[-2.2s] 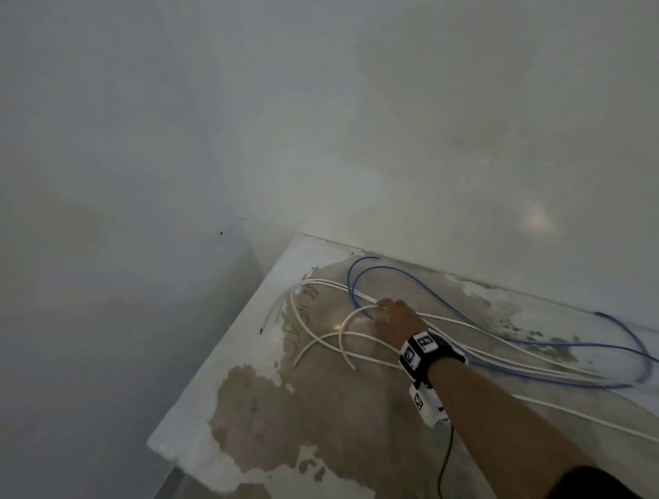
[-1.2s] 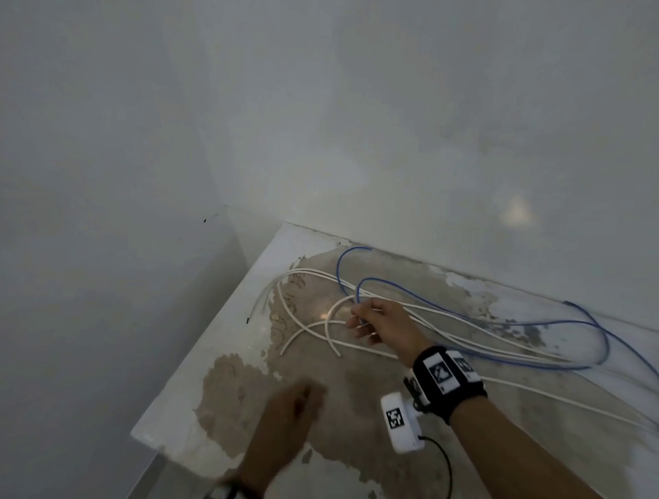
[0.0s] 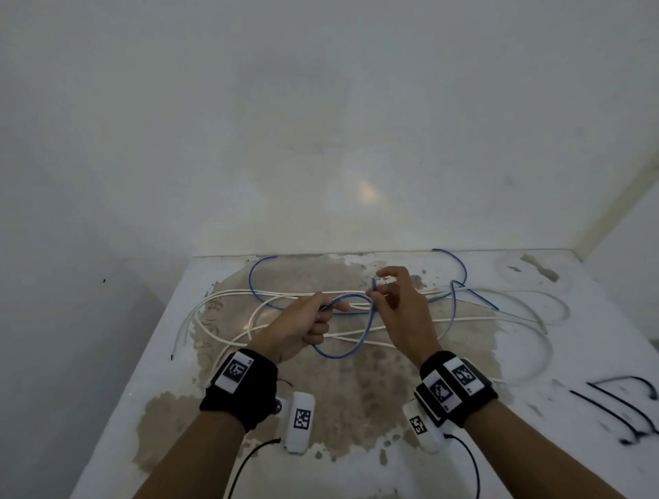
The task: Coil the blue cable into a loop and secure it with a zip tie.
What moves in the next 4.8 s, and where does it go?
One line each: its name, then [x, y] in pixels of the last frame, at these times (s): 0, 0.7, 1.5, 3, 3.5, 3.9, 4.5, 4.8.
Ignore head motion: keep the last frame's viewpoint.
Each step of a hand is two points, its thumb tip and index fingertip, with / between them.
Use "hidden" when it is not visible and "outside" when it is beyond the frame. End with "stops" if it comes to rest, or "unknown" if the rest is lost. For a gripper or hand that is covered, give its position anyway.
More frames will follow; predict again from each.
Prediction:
blue cable: [360, 334] [396, 351] [416, 344] [417, 283] [425, 281] [401, 258] [423, 275] [478, 332]
left hand: [328, 298]/[347, 309] [378, 281]/[394, 311] [410, 293]/[414, 308] [394, 251]/[411, 249] [403, 248]/[431, 254] [374, 221]/[395, 214] [408, 240]/[431, 241] [467, 286]/[486, 308]
right hand: [373, 293]/[374, 280] [403, 301]/[393, 301] [429, 308]/[425, 298] [471, 341]/[450, 333] [482, 281]/[478, 283] [466, 362]/[447, 358] [487, 358]/[473, 362] [480, 295]/[476, 297]

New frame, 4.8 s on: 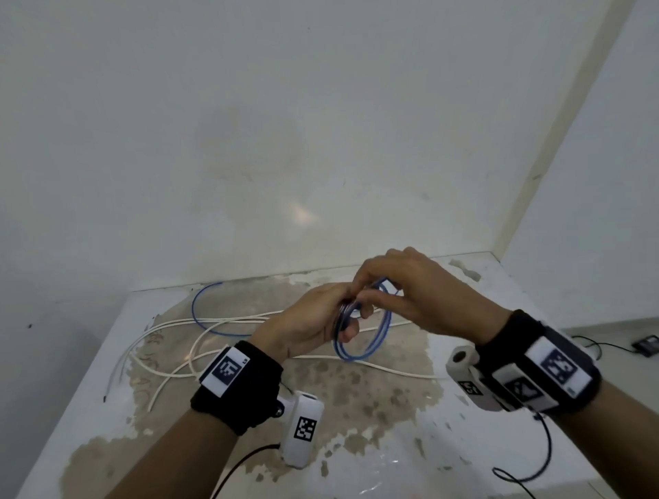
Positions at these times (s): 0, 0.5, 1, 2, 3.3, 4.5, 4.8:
blue cable: [364, 327] [365, 308] [384, 289] [445, 345] [447, 331] [426, 323] [422, 328]
black zip tie: [540, 358] [540, 358] [540, 358] [540, 358] [500, 260] [440, 285] [431, 279]
left hand: [359, 288]/[372, 305] [344, 266]/[350, 278] [348, 282]/[354, 294] [433, 298]/[443, 317] [425, 295]/[436, 309] [413, 280]/[429, 297] [412, 283]/[429, 282]
right hand: [357, 293]/[356, 296] [395, 297]/[367, 301] [421, 278]/[399, 274] [473, 327]/[446, 325] [493, 285]/[493, 284] [458, 281]/[450, 278] [449, 284]/[447, 277]

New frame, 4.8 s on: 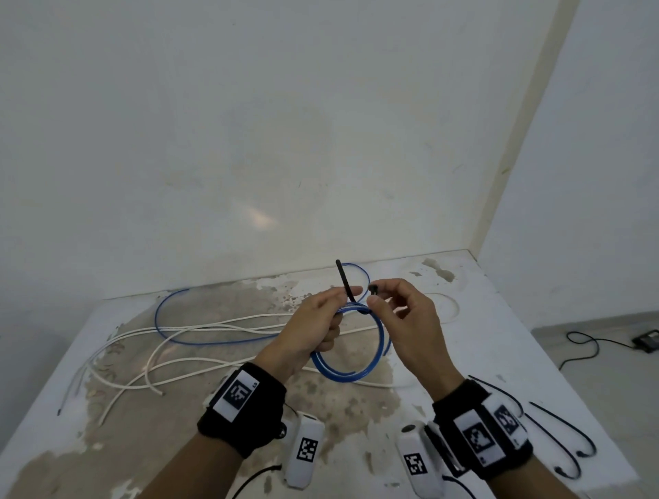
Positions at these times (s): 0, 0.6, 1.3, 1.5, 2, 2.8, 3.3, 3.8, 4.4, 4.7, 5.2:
blue cable: [349, 343] [348, 342] [338, 358] [337, 359] [334, 356] [337, 355] [344, 355] [348, 357] [362, 335] [368, 340] [388, 352]
black zip tie: [350, 292] [343, 286] [349, 306] [351, 306] [348, 305] [345, 307] [350, 303] [357, 308] [353, 294] [360, 300] [382, 278]
left hand: [340, 295]/[361, 292] [337, 287]/[355, 284] [325, 303]/[343, 284] [329, 305]/[350, 290] [331, 305]/[352, 292] [332, 305]/[338, 304] [342, 302]/[347, 297] [352, 298]/[355, 297] [343, 277]/[349, 286] [350, 280]/[356, 289] [373, 295]/[378, 308]
right hand: [373, 297]/[371, 289] [374, 285]/[368, 281] [357, 306]/[350, 296] [360, 304]/[354, 292] [355, 306]/[351, 294] [358, 305]/[355, 300] [358, 301]/[355, 297] [363, 296]/[359, 295] [363, 272]/[360, 265] [362, 275]/[359, 277] [393, 241]/[388, 241]

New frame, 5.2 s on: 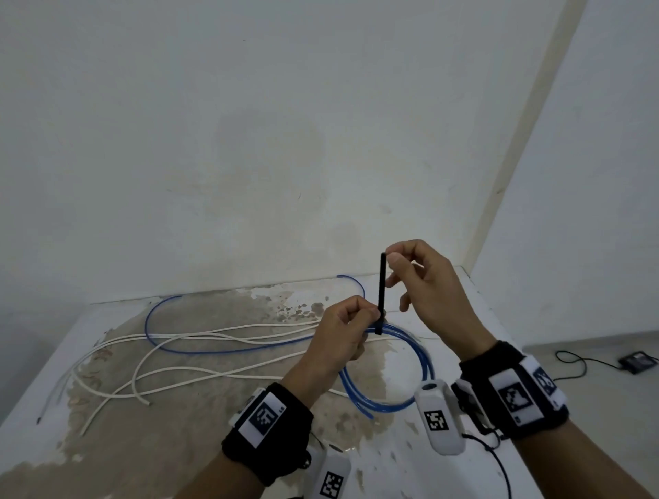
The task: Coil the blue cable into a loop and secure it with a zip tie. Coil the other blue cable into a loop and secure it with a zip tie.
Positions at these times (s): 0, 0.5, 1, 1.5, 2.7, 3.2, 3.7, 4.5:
blue cable: [385, 367] [388, 368] [389, 367] [341, 448] hidden hidden hidden outside
pale blue cable: [252, 348] [252, 348] [252, 348] [252, 348] [252, 348] hidden hidden [292, 257]
black zip tie: [382, 293] [388, 292] [415, 296] [389, 497] hidden hidden hidden hidden
left hand: [371, 309]/[376, 322] [379, 308]/[378, 323] [359, 328]/[369, 345] [359, 392]/[354, 395] unknown
right hand: [393, 256]/[388, 256] [387, 290]/[390, 301] [411, 298]/[408, 308] [369, 437]/[377, 453] unknown

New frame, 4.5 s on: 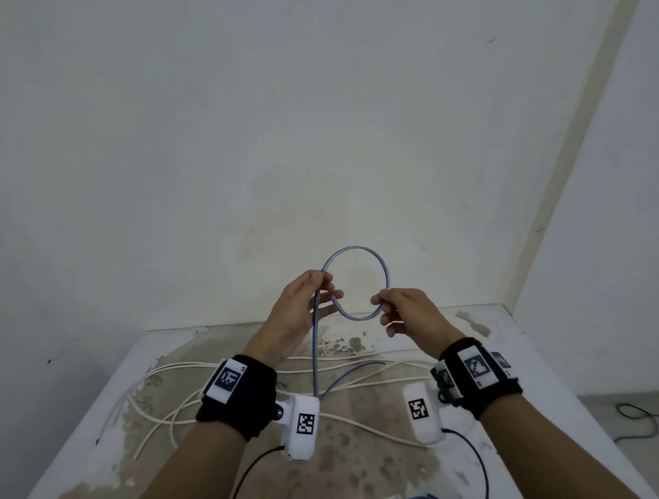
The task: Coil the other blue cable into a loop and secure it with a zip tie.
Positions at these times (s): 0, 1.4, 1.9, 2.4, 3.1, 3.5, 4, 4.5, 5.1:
pale blue cable: [345, 293] [351, 360] [383, 380] [368, 355] [391, 378] [401, 375] [409, 398] [429, 419] [412, 406]
black zip tie: [529, 469] [529, 469] [529, 469] [529, 469] [529, 469] [529, 469] [529, 469] [529, 469] [498, 412]
left hand: [320, 274]/[334, 283] [329, 318]/[329, 329] [357, 350]/[364, 359] [345, 324]/[357, 327] [364, 352]/[372, 357] [374, 351]/[393, 355] [402, 347]/[418, 359] [423, 366]/[436, 379] [396, 361]/[412, 363]
right hand: [383, 294]/[373, 305] [424, 319]/[425, 304] [402, 332]/[393, 324] [354, 398]/[354, 391] [423, 373]/[431, 345] [438, 352]/[421, 334] [435, 368]/[415, 361] [543, 469]/[523, 450] [515, 451]/[515, 449]

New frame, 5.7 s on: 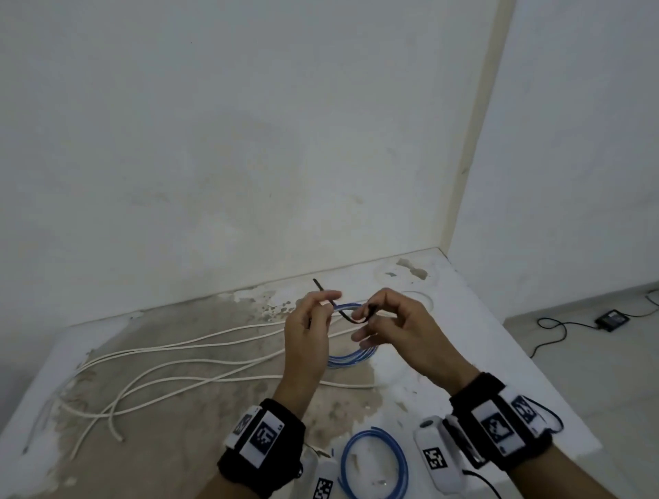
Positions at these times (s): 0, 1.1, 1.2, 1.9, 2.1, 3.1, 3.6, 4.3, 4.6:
pale blue cable: [347, 337] [342, 366] [343, 367] [339, 367] [341, 368] [341, 369] [335, 364] stops
black zip tie: [340, 311] [344, 311] [346, 310] [346, 313] [349, 313] [352, 321] [350, 318] [347, 312] [343, 322]
left hand: [323, 304]/[338, 297] [335, 313]/[349, 299] [336, 314]/[350, 299] [334, 316]/[351, 303] [337, 315]/[354, 303] [338, 319]/[353, 307] [334, 317]/[350, 304] [329, 311]/[346, 297] [329, 313]/[346, 299]
right hand: [373, 319]/[366, 320] [355, 312]/[349, 300] [356, 311]/[351, 298] [357, 315]/[350, 302] [360, 315]/[353, 302] [363, 310]/[352, 305] [361, 309]/[348, 303] [358, 304]/[351, 299] [351, 308]/[346, 305]

